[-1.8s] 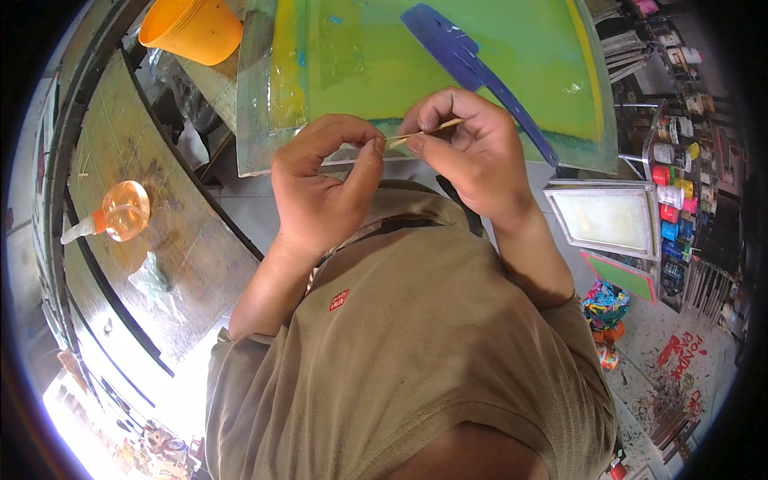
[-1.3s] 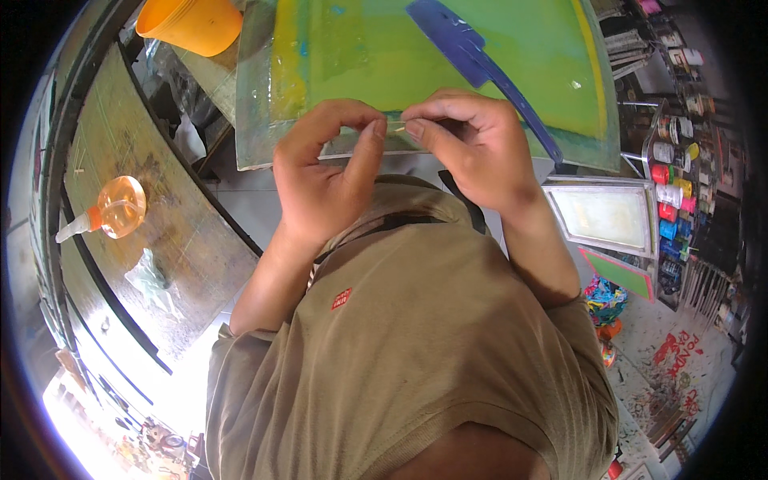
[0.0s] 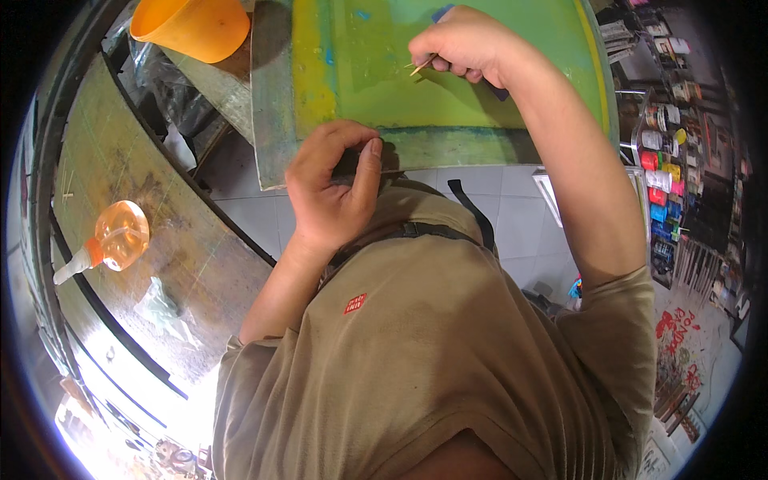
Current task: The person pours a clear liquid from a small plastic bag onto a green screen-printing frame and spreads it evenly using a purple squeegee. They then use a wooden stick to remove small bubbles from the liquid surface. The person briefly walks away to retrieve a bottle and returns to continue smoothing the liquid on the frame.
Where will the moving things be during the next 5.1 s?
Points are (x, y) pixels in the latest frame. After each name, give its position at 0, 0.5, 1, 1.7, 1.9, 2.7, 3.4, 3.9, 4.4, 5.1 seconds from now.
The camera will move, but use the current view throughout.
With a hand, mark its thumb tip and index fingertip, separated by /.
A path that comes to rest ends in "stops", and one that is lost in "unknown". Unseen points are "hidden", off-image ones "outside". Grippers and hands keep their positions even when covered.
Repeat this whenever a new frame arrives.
thin wooden stick: (424, 66) (420, 66) (415, 68) (414, 67) (418, 66) (414, 70) (380, 140) (146, 79) (151, 22) hidden
purple plastic spatula squeegee: (478, 66) (478, 66) (478, 66) (478, 66) (478, 66) (478, 66) (478, 66) (499, 70) (502, 73) (489, 69)
right hand: (411, 53)/(424, 61) (410, 57)/(422, 63) (409, 57)/(419, 63) (408, 55)/(417, 60) (411, 56)/(419, 61) (412, 56)/(418, 61) (387, 131)/(377, 130) (524, 102)/(520, 68) (558, 128)/(557, 106) (551, 124)/(556, 107)

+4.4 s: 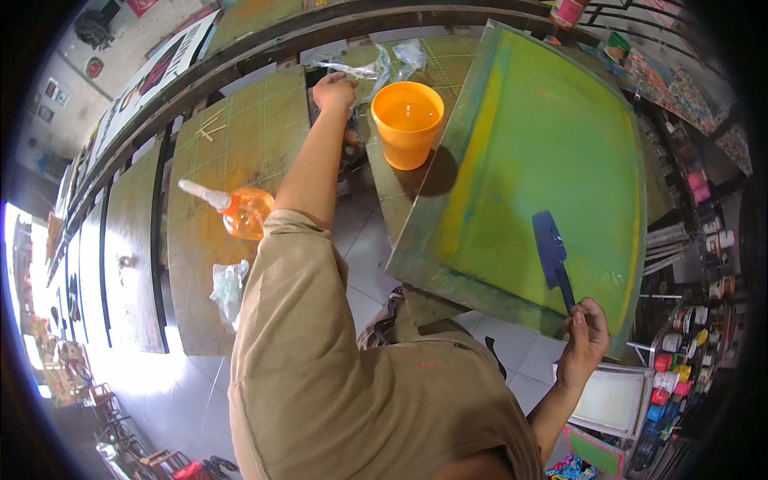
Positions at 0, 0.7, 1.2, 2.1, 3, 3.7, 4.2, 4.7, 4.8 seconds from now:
purple plastic spatula squeegee: (558, 269) (552, 264) (552, 243) (552, 243) (552, 267) (552, 273) (541, 270) stops
left hand: (356, 83)/(343, 76) (322, 130)/(312, 109) (435, 262)/(433, 233) unknown
right hand: (577, 314)/(582, 300) (574, 311)/(582, 300) (530, 274)/(538, 268) (505, 246)/(515, 239) (553, 253)/(575, 237) (532, 263)/(540, 233) (517, 260)/(530, 237) stops

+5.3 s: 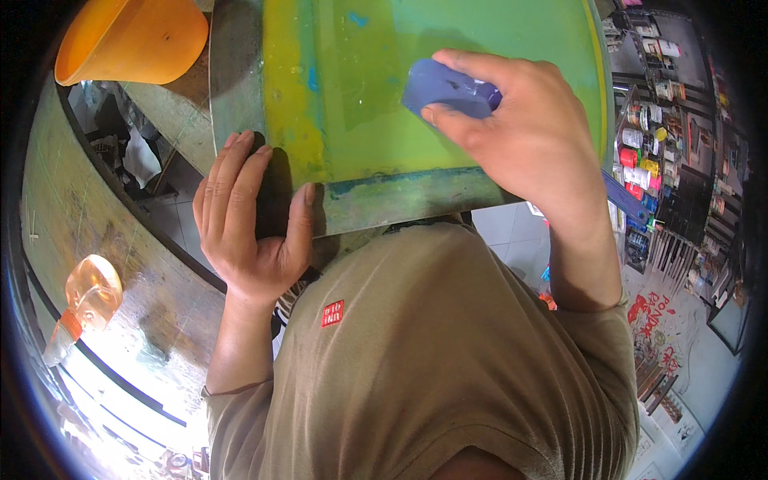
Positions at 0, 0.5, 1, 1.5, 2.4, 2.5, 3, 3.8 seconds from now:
purple plastic spatula squeegee: (488, 109) (494, 112) (485, 115) (482, 114) outside outside outside (448, 89)
right hand: (446, 109)/(450, 59) (452, 109)/(456, 67) (448, 113)/(453, 66) (445, 114)/(452, 66) outside outside outside (388, 96)/(401, 47)

